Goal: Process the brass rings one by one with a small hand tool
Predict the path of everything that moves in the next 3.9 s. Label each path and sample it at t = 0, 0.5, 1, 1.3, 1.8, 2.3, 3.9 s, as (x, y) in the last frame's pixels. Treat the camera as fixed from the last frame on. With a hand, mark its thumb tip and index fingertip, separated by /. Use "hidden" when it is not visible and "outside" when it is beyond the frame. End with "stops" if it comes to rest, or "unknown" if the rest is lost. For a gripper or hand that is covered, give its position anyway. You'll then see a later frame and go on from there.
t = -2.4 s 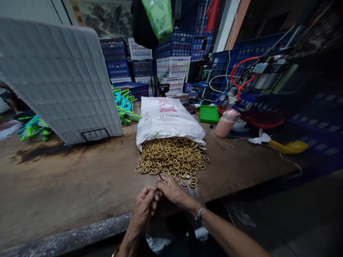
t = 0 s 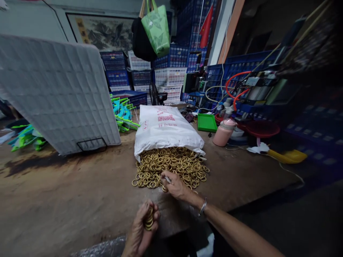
small metal trimming knife: (167, 178) (170, 203) (173, 208) (171, 205) (174, 205) (171, 220) (192, 194)
small bunch of brass rings: (150, 218) (154, 230) (153, 224) (154, 226) (157, 229) (158, 231) hidden
single brass ring: (165, 188) (159, 207) (162, 213) (163, 214) (166, 216) (165, 218) hidden
left hand: (150, 205)/(152, 203) (157, 210)/(156, 211) (162, 213)/(161, 217) (164, 214)/(164, 221) (168, 217)/(167, 225) (166, 219)/(165, 224) outside
right hand: (162, 180)/(161, 182) (164, 205)/(163, 208) (165, 212)/(167, 218) (166, 209)/(169, 216) (170, 211)/(169, 216) (174, 224)/(169, 222) (196, 199)/(193, 195)

